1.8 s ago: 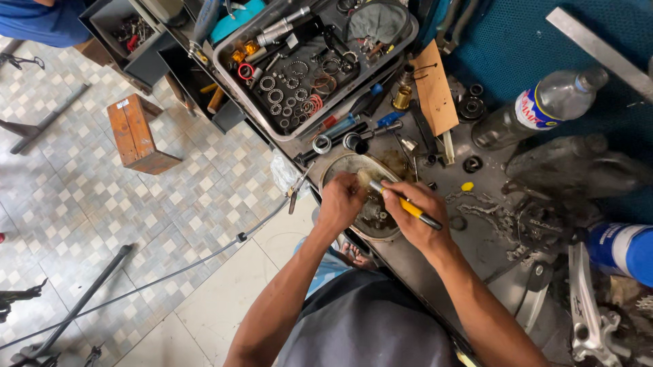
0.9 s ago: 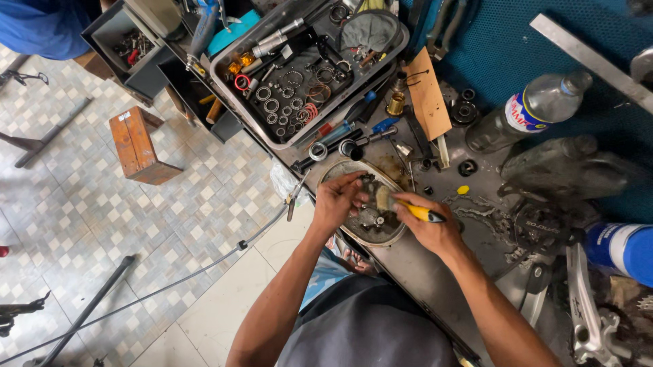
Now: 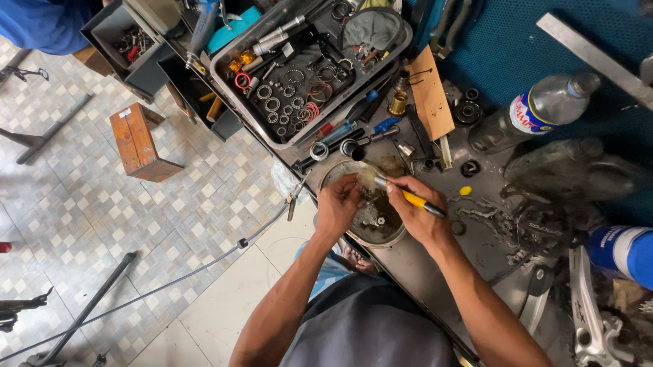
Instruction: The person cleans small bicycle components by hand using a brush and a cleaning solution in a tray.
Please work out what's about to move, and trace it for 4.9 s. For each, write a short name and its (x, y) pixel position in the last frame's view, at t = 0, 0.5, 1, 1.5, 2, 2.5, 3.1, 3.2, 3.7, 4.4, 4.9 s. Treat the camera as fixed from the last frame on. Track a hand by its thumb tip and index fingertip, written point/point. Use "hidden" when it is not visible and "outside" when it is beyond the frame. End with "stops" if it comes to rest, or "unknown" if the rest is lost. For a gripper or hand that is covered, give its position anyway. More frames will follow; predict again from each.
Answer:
yellow-handled paintbrush: (403, 194) (414, 191) (401, 217) (405, 209) (403, 213) (404, 219) (413, 209) (409, 211) (394, 210) (409, 200) (405, 205)
left hand: (357, 189)/(357, 179) (359, 185)/(360, 174) (351, 181)/(356, 174) (356, 193)/(353, 180) (355, 194)/(354, 186) (356, 195)/(359, 187) (359, 193)/(372, 185) (366, 197)/(372, 184) (363, 200)/(358, 173) (362, 190)/(359, 186) (363, 191)/(359, 187)
right hand: (390, 187)/(390, 181) (401, 183)/(401, 180) (395, 222)/(401, 204) (389, 207)/(386, 194) (390, 215)/(386, 200) (390, 220)/(387, 205) (400, 209)/(399, 196) (399, 215)/(398, 201) (380, 210)/(379, 197) (398, 191)/(396, 187) (393, 195)/(393, 187)

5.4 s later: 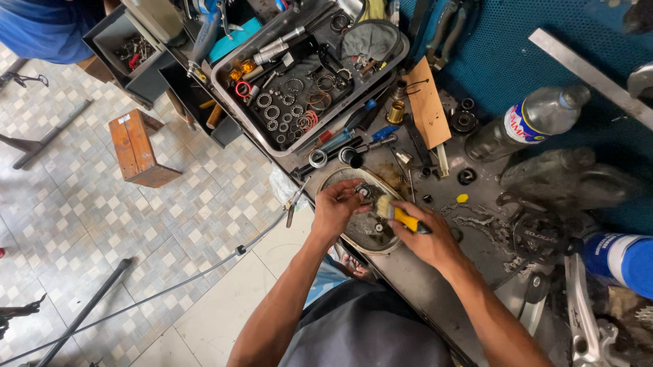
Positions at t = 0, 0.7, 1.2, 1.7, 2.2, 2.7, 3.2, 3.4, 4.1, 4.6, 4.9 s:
left hand: (362, 196)/(363, 181) (356, 201)/(352, 196) (358, 200)/(356, 191) (360, 200)/(357, 190) (361, 197)/(363, 184) (362, 201)/(359, 194) (361, 201)/(357, 195) (365, 202)/(359, 194) (364, 205)/(359, 197) (365, 196)/(367, 183) (366, 196)/(367, 187)
right hand: (390, 224)/(392, 203) (387, 203)/(388, 196) (394, 205)/(395, 200) (395, 206)/(397, 203) (393, 213)/(392, 200) (393, 203)/(390, 198) (398, 201)/(399, 202) (399, 199)/(403, 199) (390, 204)/(395, 205) (396, 233)/(403, 209) (402, 225)/(404, 201)

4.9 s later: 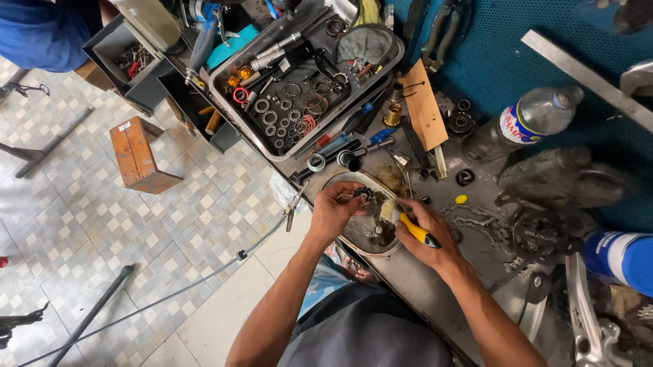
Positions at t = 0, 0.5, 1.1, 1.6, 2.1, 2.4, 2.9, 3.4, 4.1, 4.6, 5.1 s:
yellow-handled paintbrush: (408, 224) (413, 211) (408, 211) (406, 215) (401, 229) (399, 211) (407, 211) (411, 214) (411, 220) (407, 223) (402, 226)
left hand: (363, 197)/(364, 187) (360, 201)/(355, 195) (358, 204)/(354, 194) (358, 200)/(354, 192) (359, 196)/(357, 187) (358, 200)/(356, 191) (359, 199)/(352, 194) (360, 196)/(352, 191) (347, 216)/(351, 196) (340, 210)/(345, 195) (344, 197)/(345, 190)
right hand: (400, 225)/(401, 201) (399, 203)/(399, 204) (393, 199)/(394, 193) (391, 202)/(390, 196) (392, 232)/(400, 217) (383, 204)/(379, 195) (394, 201)/(394, 196) (398, 204)/(401, 207) (400, 212)/(401, 209) (394, 218)/(399, 211) (390, 225)/(394, 221)

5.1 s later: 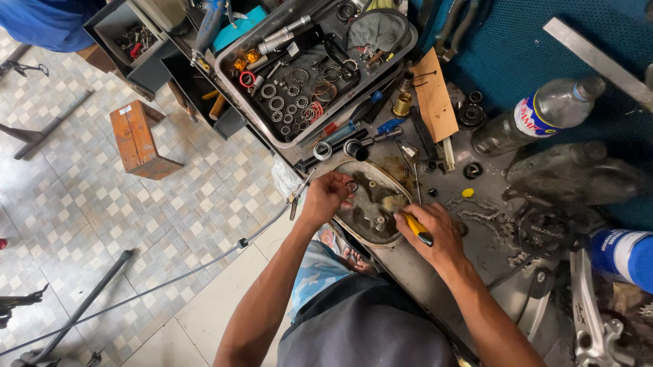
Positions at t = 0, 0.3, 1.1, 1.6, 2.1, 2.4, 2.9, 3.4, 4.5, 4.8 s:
yellow-handled paintbrush: (409, 220) (393, 207) (409, 210) (406, 205) (409, 214) (409, 208) (412, 201) (414, 206) (409, 209) (410, 216)
small dark metal ring: (352, 187) (354, 186) (361, 184) (357, 197) (362, 189) (363, 193) (363, 192) (363, 187) stops
right hand: (397, 218)/(401, 215) (381, 202)/(379, 193) (396, 206)/(394, 201) (392, 205)/(391, 195) (398, 215)/(401, 203) (395, 205)/(397, 196) (398, 190)/(396, 192) (403, 200)/(403, 195) (395, 209)/(396, 197) (399, 215)/(407, 210)

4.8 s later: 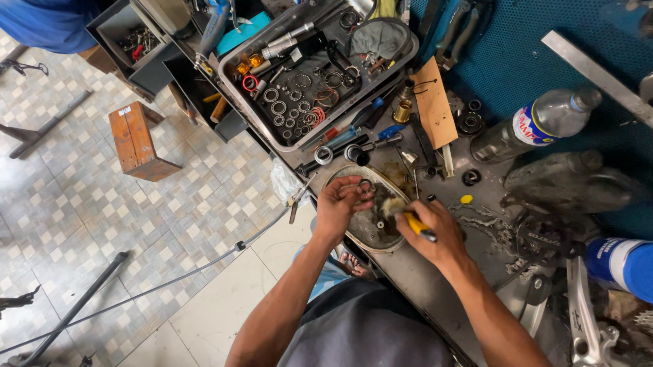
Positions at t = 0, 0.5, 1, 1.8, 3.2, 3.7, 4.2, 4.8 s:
yellow-handled paintbrush: (409, 219) (403, 217) (401, 221) (409, 224) (413, 204) (400, 214) (399, 216) (410, 208)
small dark metal ring: (365, 186) (366, 188) (362, 197) (362, 202) (364, 186) (367, 183) (363, 193) (373, 191)
left hand: (356, 191)/(359, 179) (359, 195)/(358, 189) (356, 196)/(359, 193) (357, 193)/(365, 193) (357, 190)/(361, 181) (360, 189)/(360, 176) (357, 193)/(362, 189) (361, 205)/(368, 195)
right hand: (398, 218)/(406, 213) (389, 214)/(388, 202) (388, 224)/(384, 206) (398, 227)/(398, 211) (399, 193)/(399, 196) (388, 212)/(388, 197) (387, 218)/(385, 200) (402, 211)/(400, 194)

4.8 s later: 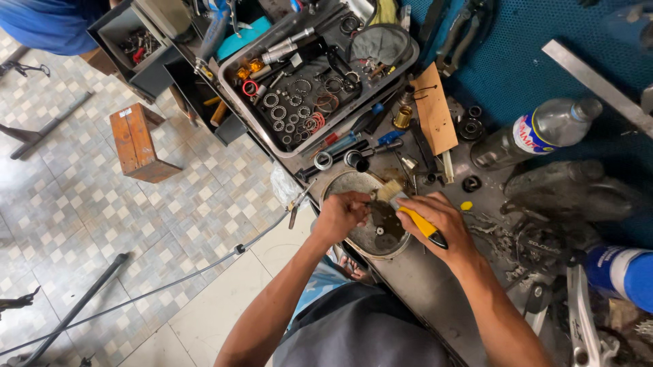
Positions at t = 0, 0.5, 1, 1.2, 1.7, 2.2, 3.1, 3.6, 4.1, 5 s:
yellow-handled paintbrush: (410, 213) (422, 237) (413, 239) (413, 243) (402, 239) (415, 213) stops
black derailleur pulley wheel: (380, 230) (380, 230) (380, 230) (380, 230) (380, 230) (380, 230) (380, 230) (385, 231) (368, 201) (369, 204)
thin metal tool with purple loop handle: hidden hidden hidden hidden hidden hidden hidden (602, 209) (422, 223) (421, 232)
left hand: (361, 209)/(368, 199) (399, 217)/(409, 199) (344, 109)/(349, 103) (325, 56)/(319, 50) (379, 123)/(376, 122) (398, 201)/(398, 192) (372, 213)/(375, 202) (386, 229)/(379, 216) (362, 203)/(363, 191) (361, 201)/(365, 196)
right hand: (402, 216)/(400, 199) (408, 234)/(410, 219) (406, 239)/(406, 224) (405, 242)/(406, 228) (392, 252)/(401, 222) (487, 256)/(500, 243) (525, 215)/(531, 212) (601, 203)/(610, 202) (396, 217)/(394, 206) (391, 222)/(392, 214)

